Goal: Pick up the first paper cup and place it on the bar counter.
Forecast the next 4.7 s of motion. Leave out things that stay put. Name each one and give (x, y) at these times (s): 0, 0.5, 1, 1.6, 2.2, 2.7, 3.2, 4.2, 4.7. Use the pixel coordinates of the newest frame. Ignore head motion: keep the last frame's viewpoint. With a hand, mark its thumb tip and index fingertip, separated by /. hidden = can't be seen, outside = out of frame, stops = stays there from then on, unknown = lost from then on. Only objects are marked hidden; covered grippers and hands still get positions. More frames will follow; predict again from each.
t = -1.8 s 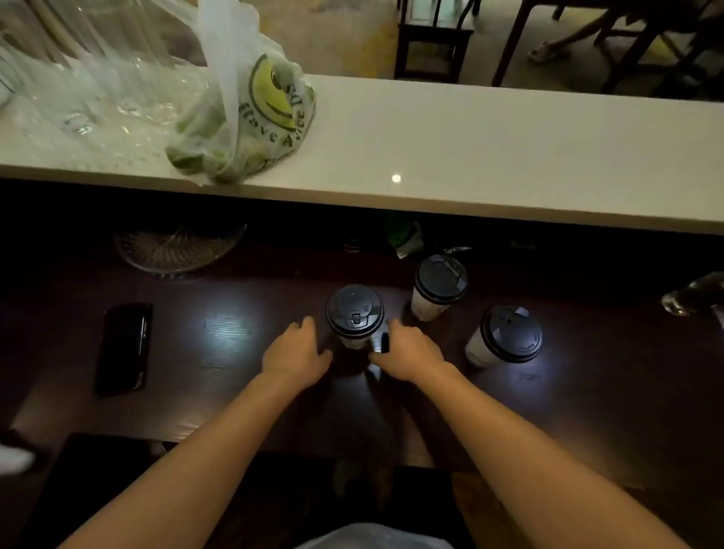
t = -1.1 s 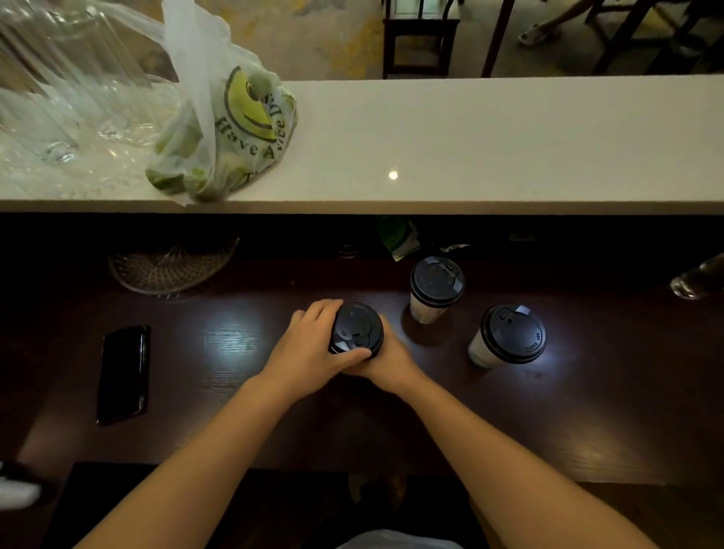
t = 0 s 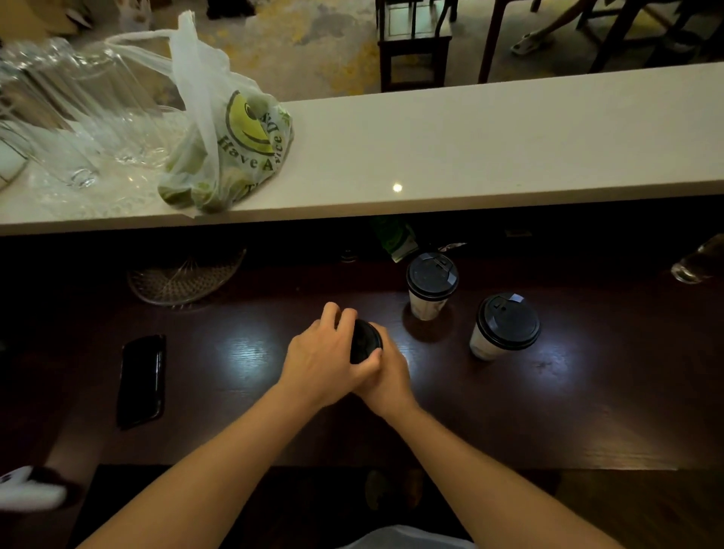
white paper cup with black lid: (361, 345) (361, 350) (355, 341) (361, 343) (373, 349) (359, 339) (355, 356) (345, 335) (378, 299)
left hand: (378, 349)/(350, 321) (376, 354)/(351, 324) (370, 322)/(333, 318) (368, 325)/(343, 321) (336, 308)/(335, 337) (313, 308)/(323, 332) (326, 289)/(324, 315) (326, 284)/(310, 328) (307, 338)/(280, 328)
right hand: (337, 364)/(350, 329) (336, 365)/(353, 333) (333, 351)/(352, 327) (340, 379)/(360, 332) (375, 388)/(364, 333) (361, 377)/(353, 317) (336, 373)/(325, 364) (328, 373)/(346, 320) (346, 296)/(357, 291)

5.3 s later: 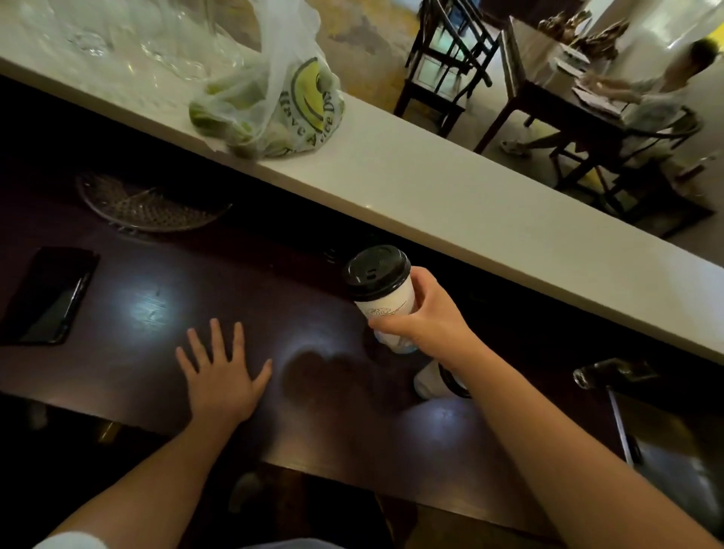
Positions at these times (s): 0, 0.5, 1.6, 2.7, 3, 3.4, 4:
white paper cup with black lid: (386, 299) (400, 236) (426, 228) (373, 307) (373, 308) (384, 255) (428, 165)
left hand: (271, 361)/(235, 327) (271, 362)/(236, 330) (272, 362)/(237, 328) (332, 308)/(341, 311) (350, 309)/(369, 292) (374, 272)/(377, 234) (401, 202)/(403, 146)
right hand: (370, 325)/(390, 279) (404, 263)/(373, 202) (414, 265)/(427, 200) (380, 322)/(370, 291) (388, 308)/(376, 281) (394, 272)/(398, 245) (425, 189)/(444, 164)

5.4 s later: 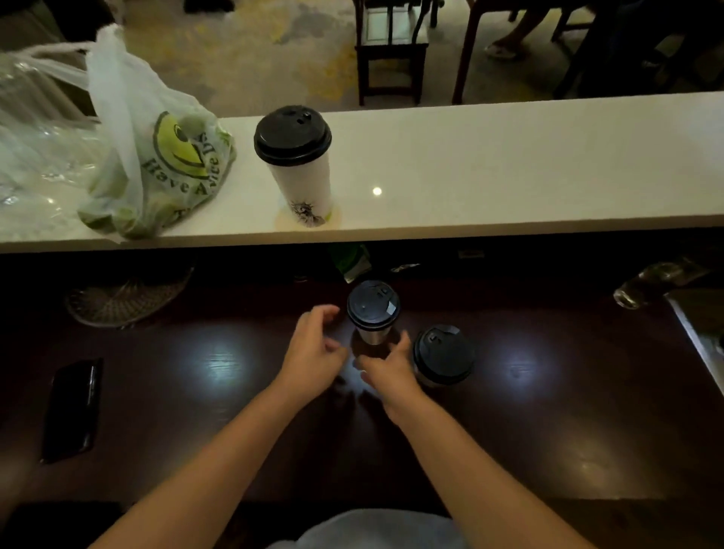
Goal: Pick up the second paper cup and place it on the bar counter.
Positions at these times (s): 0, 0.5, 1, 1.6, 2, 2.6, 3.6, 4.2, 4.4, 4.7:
white paper cup with black lid: (373, 312) (373, 310) (323, 350) (301, 364) (307, 363) (329, 364) (319, 368) (326, 355) (328, 358) (321, 346)
left hand: (339, 350)/(337, 311) (372, 329)/(373, 277) (313, 314)/(302, 300) (317, 360)/(287, 329) (326, 320)/(282, 317) (274, 341)/(280, 329) (285, 341)/(287, 318) (287, 305)/(291, 319) (286, 300)/(303, 312) (299, 298)/(298, 290)
right hand: (352, 362)/(402, 329) (353, 333)/(375, 301) (316, 366)/(326, 319) (296, 408)/(293, 346) (277, 381)/(306, 346) (346, 394)/(322, 368) (332, 396)/(308, 362) (318, 382)/(313, 342) (309, 344)/(302, 349) (312, 332)/(298, 327)

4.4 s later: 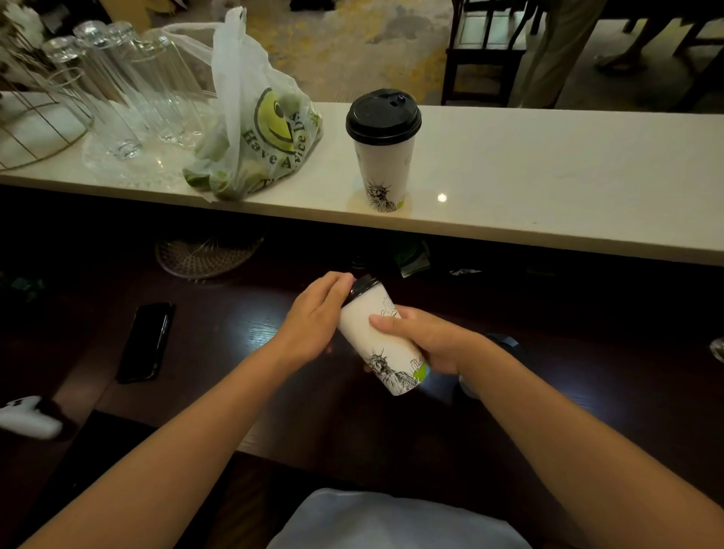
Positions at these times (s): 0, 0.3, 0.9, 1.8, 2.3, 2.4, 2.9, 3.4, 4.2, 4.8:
white paper cup with black lid: (381, 336) (376, 323) (381, 348) (395, 281) (401, 290) (401, 299) (405, 284) (379, 272) (384, 316) (451, 243)
left hand: (348, 275)/(361, 292) (360, 276)/(360, 268) (329, 370)/(294, 346) (327, 377)/(292, 351) (328, 378)/(292, 350) (327, 378)/(292, 350) (327, 378)/(292, 351) (327, 379)/(291, 351) (360, 344)/(357, 315) (424, 277)/(428, 234)
right hand: (362, 322)/(353, 327) (367, 310)/(353, 304) (373, 359)/(379, 319) (398, 310)/(363, 256) (392, 313)/(374, 281) (392, 319)/(377, 289) (385, 296)/(379, 277) (383, 307)/(369, 245) (389, 350)/(380, 294) (465, 271)/(468, 221)

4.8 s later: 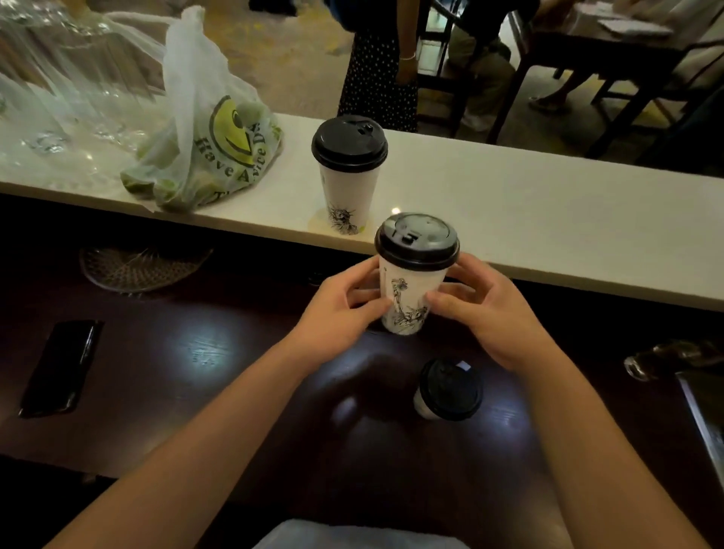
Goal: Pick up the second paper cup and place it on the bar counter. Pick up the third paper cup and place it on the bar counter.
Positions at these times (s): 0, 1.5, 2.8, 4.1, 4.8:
white paper cup with black lid: (413, 273) (426, 188) stops
white paper cup with black lid: (446, 391) (446, 391) (384, 416) (361, 392) (371, 421)
left hand: (386, 305)/(391, 261) (385, 344)/(396, 324) (372, 368)/(366, 352) (339, 340)/(337, 343) (336, 353)/(351, 345)
right hand: (426, 301)/(429, 252) (502, 353)/(505, 332) (371, 432)/(355, 394) (341, 414)/(357, 356) (343, 440)/(336, 397)

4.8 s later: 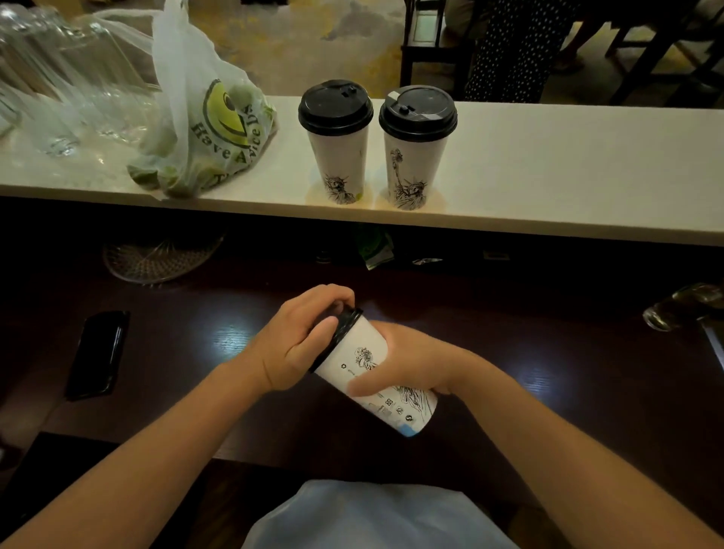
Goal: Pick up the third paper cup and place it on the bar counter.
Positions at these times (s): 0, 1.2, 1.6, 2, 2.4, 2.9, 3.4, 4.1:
white paper cup with black lid: (374, 370) (384, 332) (360, 302) (352, 260) (372, 279) (356, 240) (359, 265) (367, 279)
left hand: (338, 310)/(353, 304) (308, 316)/(297, 307) (311, 368)/(281, 343) (313, 369)/(278, 341) (314, 368)/(279, 342) (313, 368)/(278, 341) (315, 370)/(278, 342) (351, 340)/(341, 289)
right hand: (351, 392)/(343, 355) (371, 341)/(378, 309) (361, 343)/(364, 278) (367, 287)/(315, 236) (352, 304)/(340, 268) (365, 282)/(352, 208) (349, 294)/(368, 260) (345, 301)/(369, 263)

